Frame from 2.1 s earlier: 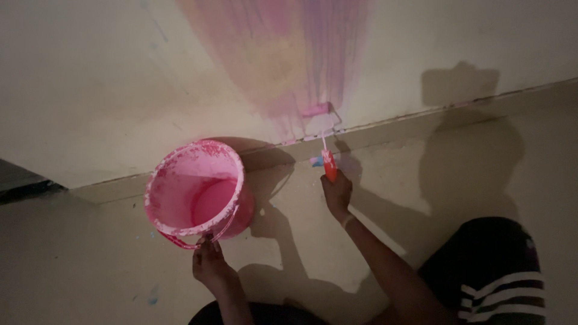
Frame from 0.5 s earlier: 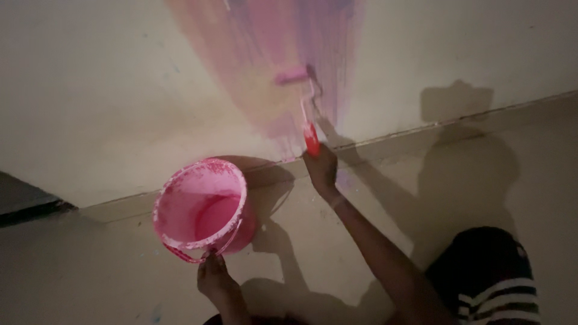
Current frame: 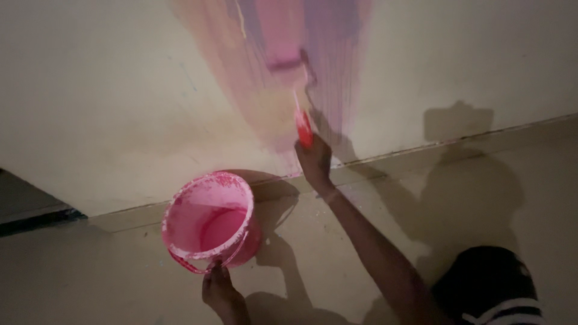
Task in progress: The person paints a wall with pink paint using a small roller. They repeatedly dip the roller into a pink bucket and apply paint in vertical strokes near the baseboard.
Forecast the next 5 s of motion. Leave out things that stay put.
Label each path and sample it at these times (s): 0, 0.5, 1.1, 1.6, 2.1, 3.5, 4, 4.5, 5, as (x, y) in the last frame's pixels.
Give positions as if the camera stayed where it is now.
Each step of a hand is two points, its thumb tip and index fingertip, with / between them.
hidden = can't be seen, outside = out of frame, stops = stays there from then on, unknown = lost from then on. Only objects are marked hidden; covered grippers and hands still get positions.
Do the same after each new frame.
small paint roller with red handle: (299, 105) (300, 95) outside (294, 102) (306, 167) (284, 90) (277, 73) (274, 61) (261, 31)
left hand: (212, 265)/(217, 261) (215, 260)/(219, 254) (217, 254)/(221, 251) (216, 256)/(221, 252) (215, 258)/(220, 253) (216, 257)/(219, 251) stops
right hand: (298, 143)/(305, 142) (296, 131)/(304, 131) (287, 20)/(290, 47) (293, 128)/(297, 145) (303, 184)/(307, 197) (285, 120)/(288, 133) (277, 100)/(281, 114) (275, 95)/(279, 108) (265, 69)/(272, 86)

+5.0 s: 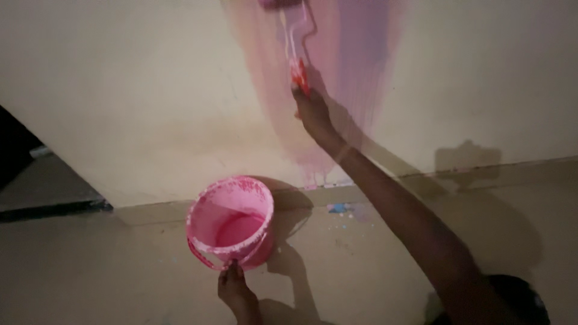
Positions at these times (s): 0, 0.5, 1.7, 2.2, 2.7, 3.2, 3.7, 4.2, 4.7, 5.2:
small paint roller with red handle: (295, 54) (296, 98) (303, 168) (303, 181) (278, 79) (292, 147) (284, 93) (272, 61) (288, 110) (266, 44)
left hand: (229, 258)/(231, 256) (227, 247)/(230, 243) (233, 260)/(233, 255) (226, 264)/(231, 262) (226, 262)/(228, 260) (228, 260)/(232, 257) (231, 259)/(236, 254) (241, 249)/(209, 248) (240, 248)/(206, 248) (246, 246)/(210, 244)
right hand: (295, 87)/(298, 103) (292, 124)/(292, 134) (297, 183)/(298, 188) (297, 197)/(299, 202) (281, 110)/(285, 124) (287, 161)/(289, 170) (283, 120)/(285, 132) (272, 92)/(276, 106) (288, 132)/(292, 145) (267, 79)/(274, 94)

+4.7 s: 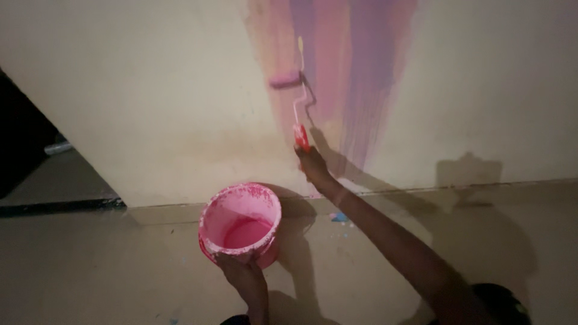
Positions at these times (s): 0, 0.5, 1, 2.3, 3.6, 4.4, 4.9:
small paint roller with red handle: (297, 122) (280, 61) (304, 183) (297, 154) (294, 121) (293, 139) (280, 76)
left hand: (247, 251)/(215, 249) (252, 249)/(218, 246) (250, 263)/(217, 257) (247, 268)/(215, 261) (270, 236)/(253, 224) outside/(288, 314) outside/(290, 319)
right hand: (296, 143)/(299, 155) (280, 94)/(286, 107) (304, 204)/(304, 214) (308, 184)/(301, 189) (303, 155)/(297, 160) (301, 173)/(297, 172) (293, 117)/(288, 120)

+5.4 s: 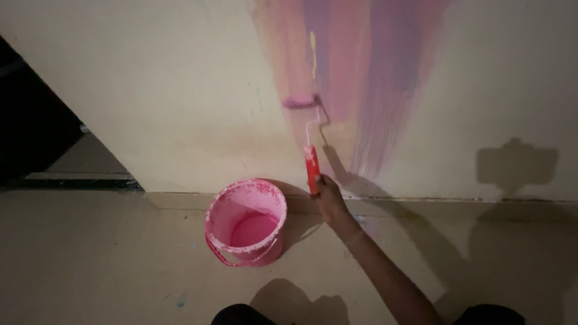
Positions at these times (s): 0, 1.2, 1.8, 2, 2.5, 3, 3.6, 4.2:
small paint roller with red handle: (309, 144) (315, 169) (319, 202) (315, 186) (320, 222) (321, 200) (328, 182) (340, 191)
left hand: outside/(295, 309) outside (329, 221)/(318, 222) (325, 206)/(319, 210) (328, 239)/(319, 237) (326, 213)/(326, 208) (336, 201)/(329, 203) (342, 211)/(331, 205)
right hand: (316, 171)/(310, 177) (320, 195)/(314, 196) (322, 221)/(314, 218) (335, 238)/(339, 224) outside/(391, 315) (393, 324)/(390, 319) (386, 317)/(386, 320) (383, 313)/(381, 309)

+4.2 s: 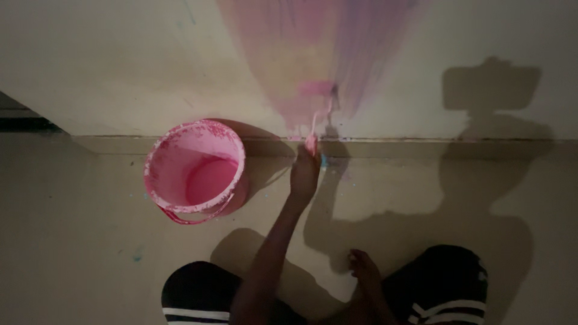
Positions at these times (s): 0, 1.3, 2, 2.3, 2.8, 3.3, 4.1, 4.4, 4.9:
small paint roller with red handle: (312, 129) (323, 167) (334, 90) (335, 94) (320, 122) (313, 111) (317, 6) (315, 100) outside
left hand: (315, 151)/(302, 145) (332, 181)/(319, 183) (340, 121)/(325, 122) (342, 122)/(330, 121) (332, 142)/(319, 144) (322, 131)/(310, 133) (329, 44)/(320, 54) (326, 117)/(317, 125) outside
right hand: (350, 248)/(348, 243) (346, 241)/(344, 238) (348, 240)/(345, 237) (348, 235)/(343, 232) (352, 236)/(345, 232) (349, 237)/(346, 234) (351, 238)/(346, 236) (352, 239)/(348, 239) (349, 237)/(345, 235)

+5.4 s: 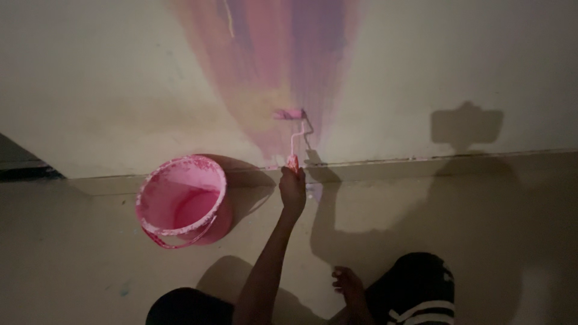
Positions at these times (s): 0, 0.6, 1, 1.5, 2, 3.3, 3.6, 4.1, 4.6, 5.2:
small paint roller with red handle: (293, 151) (305, 134) (306, 146) (310, 169) (313, 155) (312, 191) (312, 170) (309, 178) (303, 193) (305, 185)
left hand: (303, 162)/(293, 167) (317, 149)/(308, 152) (315, 161)/(308, 163) (318, 181)/(307, 185) (320, 171)/(310, 176) (321, 202)/(311, 207) (320, 184)/(311, 185) (317, 189)/(308, 195) (312, 203)/(301, 209) (311, 193)/(302, 202)

